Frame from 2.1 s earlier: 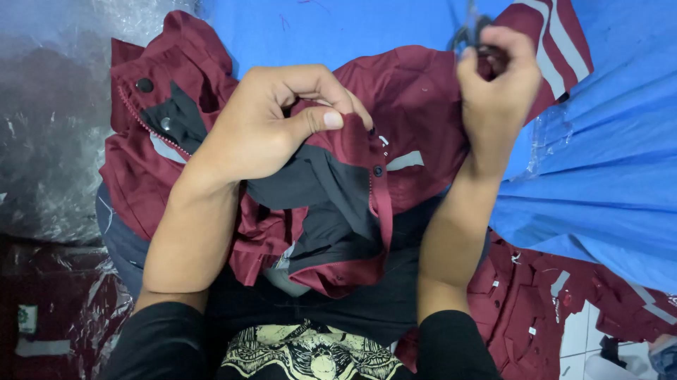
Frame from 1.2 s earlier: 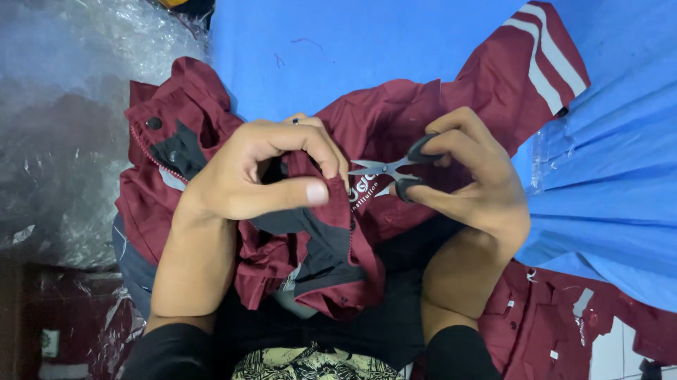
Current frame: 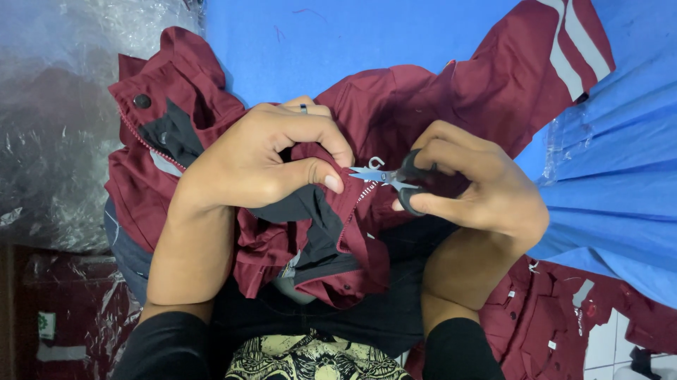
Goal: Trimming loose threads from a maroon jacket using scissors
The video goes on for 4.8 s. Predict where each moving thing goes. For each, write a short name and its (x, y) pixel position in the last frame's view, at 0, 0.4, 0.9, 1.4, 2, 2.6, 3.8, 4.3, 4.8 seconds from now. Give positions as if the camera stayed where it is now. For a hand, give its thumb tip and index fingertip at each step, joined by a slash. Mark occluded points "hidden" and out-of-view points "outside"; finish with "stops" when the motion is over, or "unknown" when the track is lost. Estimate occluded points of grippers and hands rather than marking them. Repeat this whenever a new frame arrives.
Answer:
black-handled scissors: (396, 177) (395, 182) (395, 173) (391, 179) (385, 180) (398, 177) (403, 168) (397, 163) (398, 164)
left hand: (348, 182)/(342, 175) (348, 185)/(342, 178) (350, 182)/(341, 174) (349, 179)/(340, 172) (351, 180)/(342, 172) (342, 169)/(294, 164) (335, 152)/(340, 153) (337, 156)/(340, 155) (337, 156)/(341, 159)
right hand: (407, 201)/(423, 181) (409, 203)/(425, 188) (416, 191)/(415, 171) (403, 203)/(422, 183) (396, 203)/(409, 188) (411, 206)/(431, 176) (412, 202)/(438, 165) (410, 186)/(428, 158) (410, 185)/(424, 157)

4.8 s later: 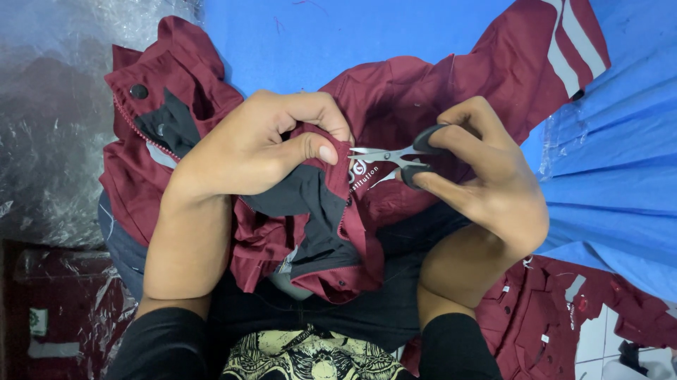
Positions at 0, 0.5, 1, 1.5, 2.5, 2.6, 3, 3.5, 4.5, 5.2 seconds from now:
maroon jacket with black lining: (341, 174) (339, 175) (339, 175) (340, 177) (356, 169) (356, 169) (361, 171) (361, 171) (360, 175) (364, 177)
black-handled scissors: (398, 156) (394, 156) (407, 156) (399, 162) (403, 115) (404, 115) (405, 118) (409, 121) (423, 110) (419, 116)
left hand: (337, 146)/(341, 150) (337, 148)/(342, 153) (336, 148)/(342, 154) (348, 160)/(345, 156) (348, 165)/(361, 117) (347, 173)/(361, 116) (348, 180)/(358, 156) (348, 170)/(366, 140) (363, 168)/(351, 147) (359, 175)/(341, 156)
right hand: (410, 177)/(423, 149) (408, 172)/(421, 155) (418, 179)/(438, 151) (411, 182)/(425, 158) (374, 137)/(392, 136) (377, 136)/(393, 134) (377, 139)/(394, 135) (379, 138)/(396, 134) (390, 129)/(403, 118) (422, 138)/(432, 135)

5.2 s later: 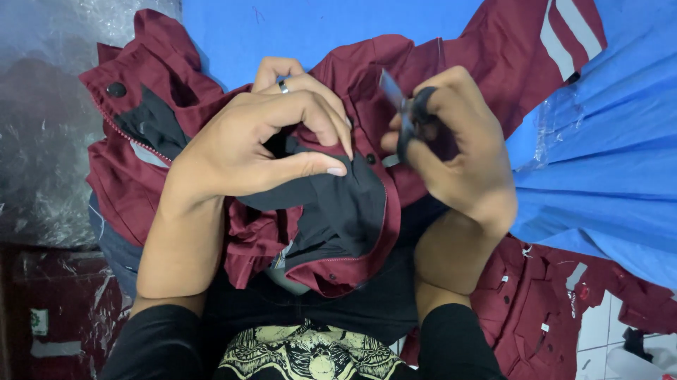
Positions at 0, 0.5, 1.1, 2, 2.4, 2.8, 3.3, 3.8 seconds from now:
maroon jacket with black lining: (349, 174) (343, 173) (334, 171) (344, 163) (339, 167) (340, 169) (350, 164) (344, 166)
black-handled scissors: (406, 110) (400, 148) (396, 145) (449, 88) (450, 85) (442, 90) (470, 80) (499, 77)
left hand: (344, 172)/(325, 154) (330, 148)/(331, 147) (333, 142)/(339, 142) (346, 188)/(339, 72) (300, 103)/(307, 88) (296, 110)/(287, 122) (301, 119)/(290, 112) (305, 169)/(278, 122)
right hand: (410, 132)/(420, 129) (411, 156)/(410, 130) (409, 150)/(411, 134) (407, 126)/(456, 74) (419, 108)/(474, 86) (416, 112)/(466, 84) (453, 91)/(510, 75) (485, 94)/(538, 76)

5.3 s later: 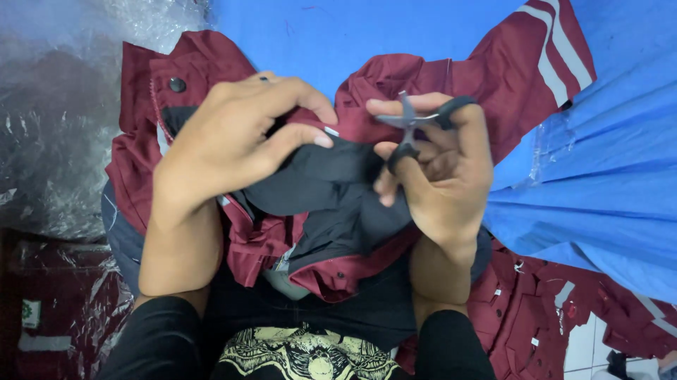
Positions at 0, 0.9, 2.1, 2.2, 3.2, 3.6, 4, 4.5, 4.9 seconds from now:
black-handled scissors: (413, 123) (395, 98) (388, 148) (388, 148) (387, 149) (388, 147) (429, 119) (438, 107) (443, 115)
left hand: (329, 133)/(331, 124) (346, 120)/(342, 109) (343, 137)/(341, 126) (342, 137)/(340, 126) (341, 134)/(339, 125) (339, 133)/(335, 125) (343, 132)/(335, 126) (220, 16)/(220, 14) (330, 107)/(316, 121)
right hand: (388, 143)/(416, 118) (384, 124)/(415, 101) (397, 174)/(425, 170) (395, 175)/(425, 171) (403, 168)/(426, 168) (407, 163)/(425, 164) (417, 134)/(451, 149) (409, 110)/(410, 97) (428, 134)/(428, 121)

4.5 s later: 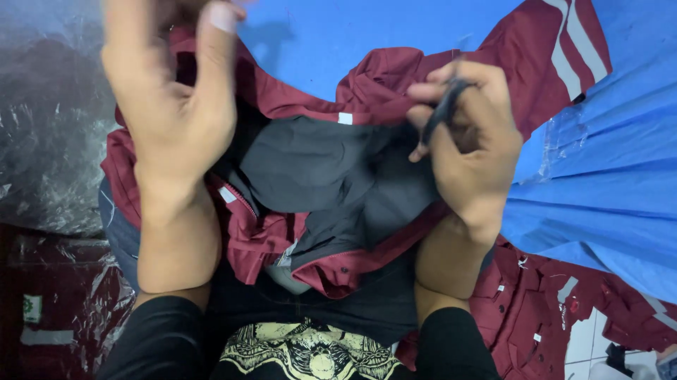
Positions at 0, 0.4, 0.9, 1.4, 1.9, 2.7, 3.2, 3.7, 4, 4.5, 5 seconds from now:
maroon jacket with black lining: (344, 160) (345, 162) (353, 158) (363, 164) (359, 162) (362, 163) (355, 159) (354, 155) (354, 161) (356, 163) (352, 166)
black-handled scissors: (446, 100) (451, 109) (566, 112) (482, 95) (389, 112) (427, 79) (433, 74) (472, 86) (583, 113) (484, 60) (512, 105)
left hand: (215, 1)/outside (333, 100)/(318, 115) (319, 83)/(279, 88) (298, 76)/(235, 97) (281, 31)/(237, 68) (377, 124)/(364, 107) (313, 55)/outside (278, 123)/(214, 67) (324, 159)/(248, 157) (325, 178)/(352, 96) (328, 171)/(344, 139)
right hand: (415, 104)/(417, 90) (434, 128)/(435, 115) (531, 118)/(535, 129) (461, 112)/(479, 117) (376, 134)/(395, 142) (398, 106)/(396, 109) (403, 108)/(400, 111) (438, 102)/(445, 108) (535, 136)/(531, 147) (470, 84)/(468, 92) (465, 108)/(480, 85)

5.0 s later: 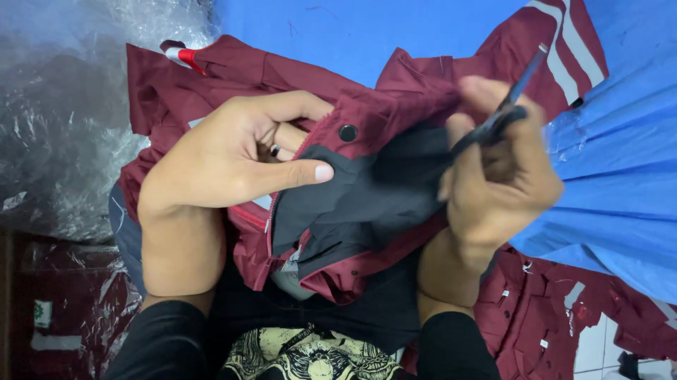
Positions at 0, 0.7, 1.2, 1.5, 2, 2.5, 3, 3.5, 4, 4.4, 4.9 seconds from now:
maroon jacket with black lining: (351, 169) (349, 161) (347, 162) (352, 164) (347, 169) (345, 172) (342, 163) (338, 161) (335, 156) (347, 155) (339, 151)
black-handled scissors: (506, 109) (493, 130) (453, 132) (503, 104) (465, 117) (383, 155) (445, 103) (496, 90) (530, 79) (546, 62) (554, 97)
left hand: (328, 174)/(343, 142) (295, 59)/(301, 64) (283, 43)/(306, 48) (290, 68)/(306, 78) (336, 112)/(297, 124) (370, 156)/(323, 164) (303, 157)/(267, 166) (293, 166)/(323, 152) (247, 157)/(281, 136) (299, 139)/(304, 138) (314, 113)/(341, 72)
right hand: (460, 112)/(474, 90) (446, 131)/(442, 79) (401, 157)/(384, 96) (459, 107)/(425, 82) (373, 131)/(409, 90) (354, 132)/(372, 130) (406, 83)/(410, 95) (455, 63)/(455, 78) (494, 53)/(487, 72) (482, 52)/(478, 63) (485, 80)/(446, 102)

